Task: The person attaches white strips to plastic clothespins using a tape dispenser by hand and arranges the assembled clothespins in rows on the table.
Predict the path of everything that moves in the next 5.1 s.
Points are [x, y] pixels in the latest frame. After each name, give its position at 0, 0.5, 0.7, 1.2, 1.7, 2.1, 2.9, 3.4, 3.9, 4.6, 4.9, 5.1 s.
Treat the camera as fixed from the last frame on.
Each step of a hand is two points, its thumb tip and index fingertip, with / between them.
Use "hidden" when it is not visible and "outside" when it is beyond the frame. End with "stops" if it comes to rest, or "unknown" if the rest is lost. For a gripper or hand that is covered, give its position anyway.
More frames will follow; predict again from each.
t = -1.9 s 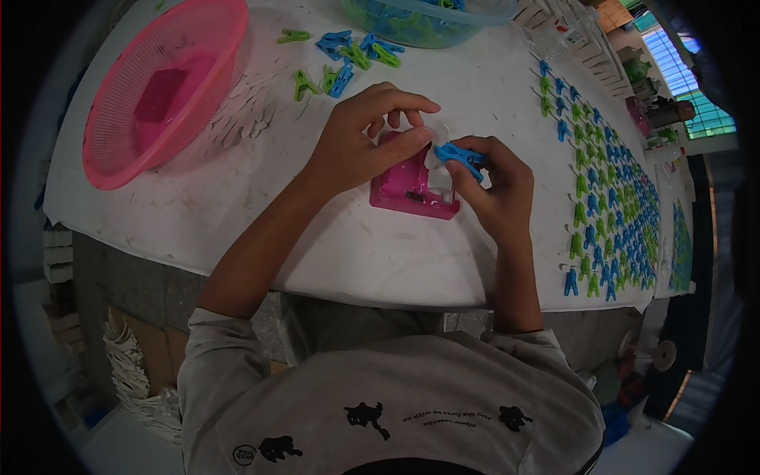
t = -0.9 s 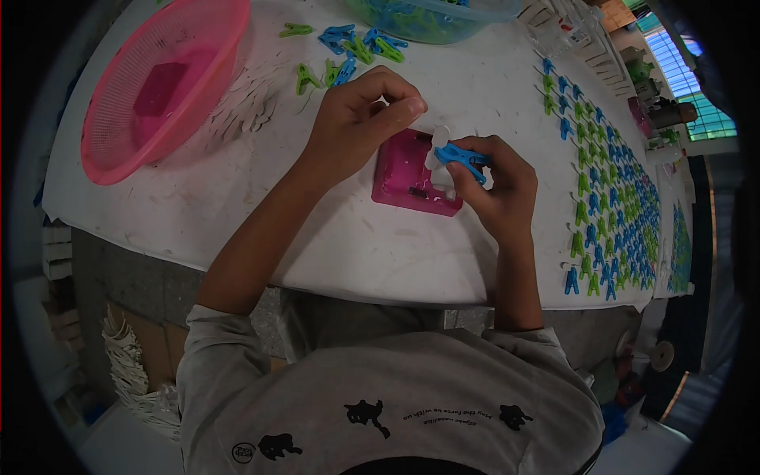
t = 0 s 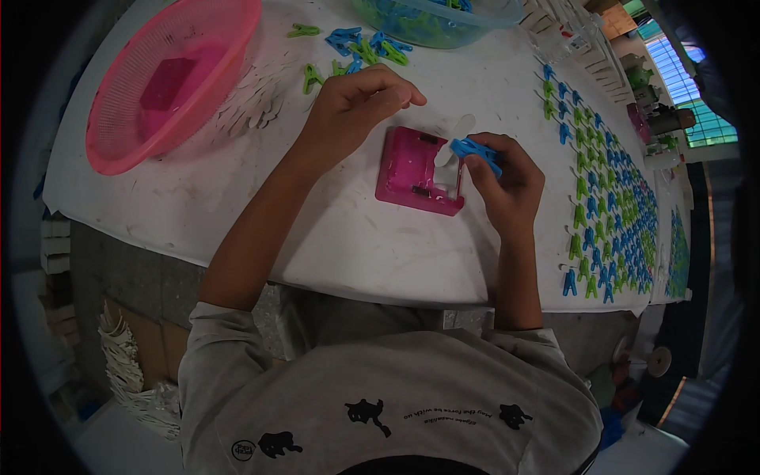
blue plastic clothespin: [475, 152] [492, 143] [487, 141] [483, 139] [464, 150] [466, 159] [476, 168] [482, 175] [493, 170] [512, 162] [523, 158] [487, 146]
white rounded strip: [455, 140] [471, 134] [470, 137] [468, 134] [445, 146] [446, 157] [457, 167] [465, 174] [475, 167] [492, 154] [502, 147] [457, 136]
left hand: [401, 89]/[412, 105] [377, 92]/[383, 79] [385, 116]/[392, 104] [389, 116]/[391, 107] [394, 116]/[396, 106] [398, 116]/[401, 104] [404, 126]/[406, 113] [408, 126]/[411, 112] [446, 194]/[448, 178] [470, 337]/[483, 330] [439, 174]/[458, 167] [396, 122]/[392, 69]
right hand: [465, 161]/[468, 140] [481, 156]/[484, 131] [478, 154]/[483, 129] [471, 142]/[475, 139] [449, 153]/[457, 140] [456, 165]/[456, 147] [471, 174]/[465, 160] [479, 181]/[477, 167] [518, 157]/[527, 147] [540, 187]/[540, 177] [511, 162]/[527, 147] [469, 155]/[487, 131]

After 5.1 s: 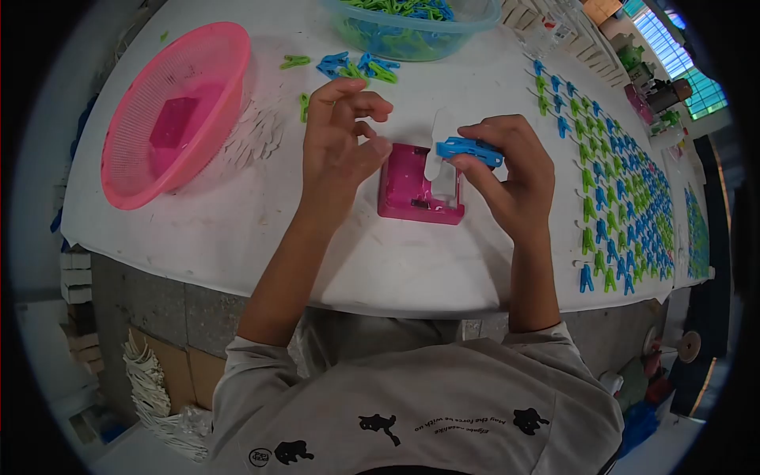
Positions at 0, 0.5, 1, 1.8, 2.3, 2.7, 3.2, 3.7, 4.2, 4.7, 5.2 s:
blue plastic clothespin: [468, 151] [439, 178] [437, 179] [442, 178] [451, 190] [450, 188] [454, 180] [460, 180] [457, 169] [445, 163] [436, 159]
white rounded strip: [437, 145] [411, 172] [411, 174] [404, 162] [412, 171] [412, 173] [423, 173] [430, 173] [436, 152] [424, 142] [418, 140]
left hand: [377, 140]/[366, 91] [408, 170]/[400, 103] [410, 164]/[409, 113] [401, 165]/[387, 102] [289, 155]/[361, 82] [307, 149]/[374, 133] [343, 167]/[366, 98] [408, 192]/[382, 105] [416, 190]/[393, 97] [409, 170]/[391, 99] [403, 162]/[387, 99]
right hand: [451, 162]/[465, 135] [425, 193]/[435, 161] [425, 194]/[435, 161] [441, 206]/[469, 154] [446, 213]/[473, 173] [450, 210]/[479, 172] [452, 200]/[489, 174] [456, 200]/[491, 163] [458, 197]/[488, 153] [449, 189]/[473, 146] [444, 184]/[454, 149]

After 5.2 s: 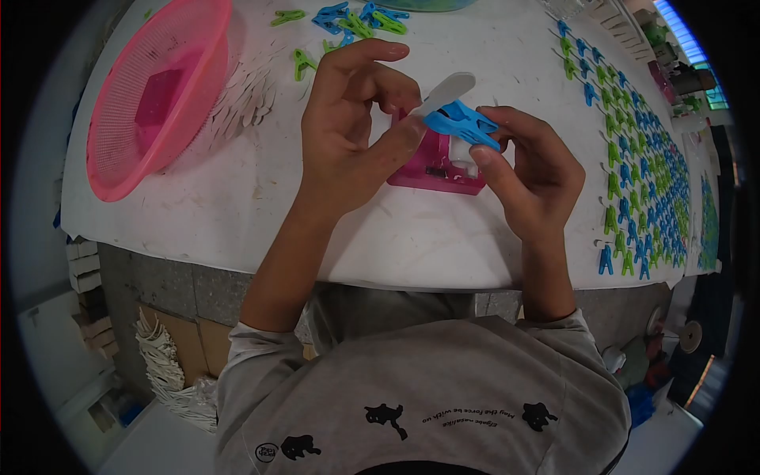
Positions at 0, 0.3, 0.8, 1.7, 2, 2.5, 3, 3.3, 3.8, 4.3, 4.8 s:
blue plastic clothespin: [461, 123] [516, 117] [548, 147] [513, 174] [509, 177] [551, 130] [519, 123] [505, 125] [477, 132] [467, 136] [467, 135]
white rounded strip: [438, 99] [452, 137] [454, 203] [415, 89] [423, 96] [433, 110] [411, 78] [426, 88] [439, 95] [447, 99] [448, 100]
left hand: [418, 127]/[397, 46] [397, 122]/[388, 106] [438, 208]/[433, 288] [402, 124]/[368, 41] [406, 124]/[366, 51] [403, 124]/[340, 62] [388, 120]/[371, 41] [397, 129]/[382, 47] [407, 136]/[397, 52] [415, 138]/[406, 52] [417, 139]/[407, 53]
right hand: [470, 154]/[484, 112] [519, 146]/[539, 112] [560, 152]/[568, 126] [525, 174]/[536, 142] [527, 172]/[536, 147] [552, 157]/[560, 122] [525, 161]/[539, 124] [513, 167]/[528, 127] [485, 173]/[501, 128] [474, 179]/[495, 128] [471, 183]/[498, 128]

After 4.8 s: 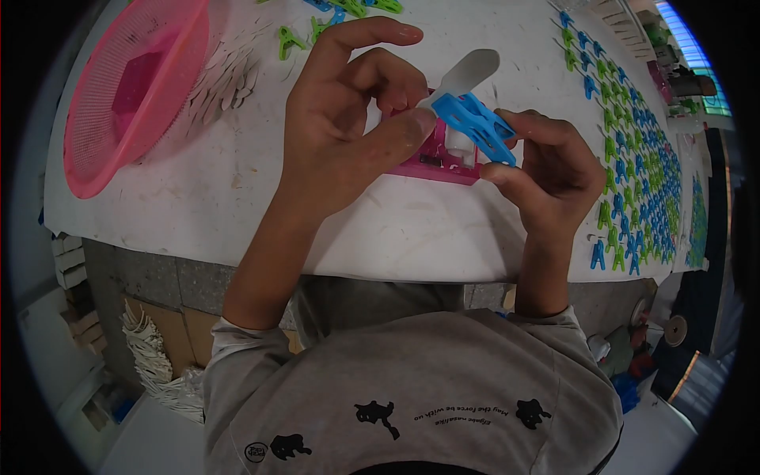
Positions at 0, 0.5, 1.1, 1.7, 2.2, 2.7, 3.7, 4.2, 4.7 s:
blue plastic clothespin: [474, 125] [474, 126] [482, 124] [492, 122] [572, 82] [576, 102] [586, 78] [561, 84] [577, 103]
white rounded strip: [455, 84] [456, 86] [457, 86] [459, 124] [567, 53] [563, 64] [578, 49] [546, 69] [568, 91]
left hand: [416, 126]/[411, 28] [409, 127]/[398, 29] [410, 126]/[400, 30] [247, 145]/outside [408, 197]/outside [386, 182]/[403, 58] [399, 183]/[404, 65] [398, 179]/[400, 63] [405, 171]/[394, 63]

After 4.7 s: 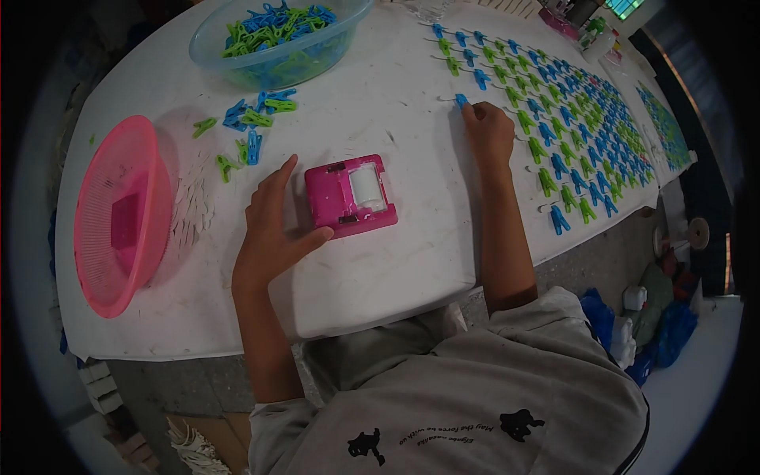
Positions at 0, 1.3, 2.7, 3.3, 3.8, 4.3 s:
blue plastic clothespin: [463, 103] [466, 95] [492, 102] [488, 101] [467, 105] [467, 105]
white rounded strip: [451, 97] [452, 87] [481, 93] [478, 93] [457, 97] [457, 97]
left hand: [331, 235]/[292, 161] [328, 234]/[292, 161] [324, 225]/[287, 158] [210, 201]/[198, 202] [232, 198]/[221, 198] [277, 190]/[277, 178]
right hand: [468, 107]/[472, 112] [466, 108]/[472, 109] [488, 111]/[494, 118] [479, 105]/[495, 118] [432, 96]/[446, 89] [343, 160]/[335, 137]

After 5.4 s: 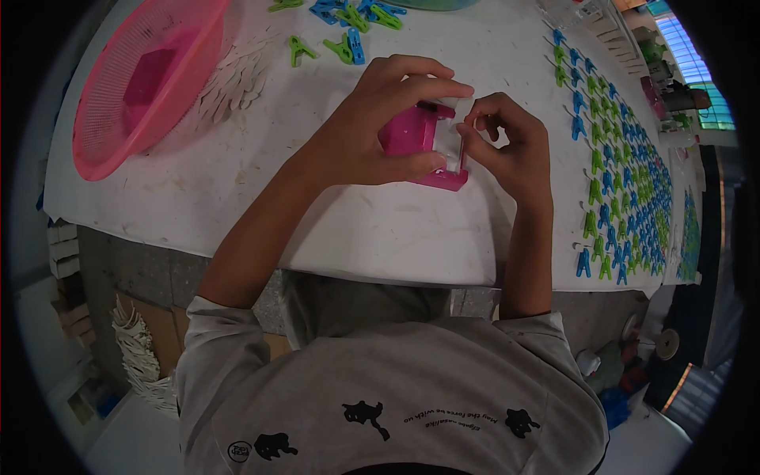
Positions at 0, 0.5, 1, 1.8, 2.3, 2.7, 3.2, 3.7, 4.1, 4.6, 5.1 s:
white rounded strip: [461, 115] [472, 106] [473, 102] [461, 109] [448, 118] [442, 119] [439, 127] [452, 133] [467, 134] [445, 123] [355, 44]
left hand: [430, 151]/[464, 93] [408, 119]/[414, 115] [401, 100]/[409, 112] [410, 106]/[439, 85] [436, 122]/[451, 99] [432, 121]/[445, 105] [427, 134]/[433, 118] [431, 135]/[434, 124] [436, 137]/[435, 129] [435, 141]/[433, 122] [376, 63]/[367, 57]
right hand: [462, 131]/[471, 120] [473, 122]/[481, 114] [475, 120]/[480, 112] [466, 126]/[472, 115] [455, 133]/[459, 119] [457, 134]/[457, 117] [466, 143]/[459, 125] [474, 145]/[467, 130] [483, 146]/[475, 119] [436, 131]/[440, 97] [430, 60]/[424, 30]

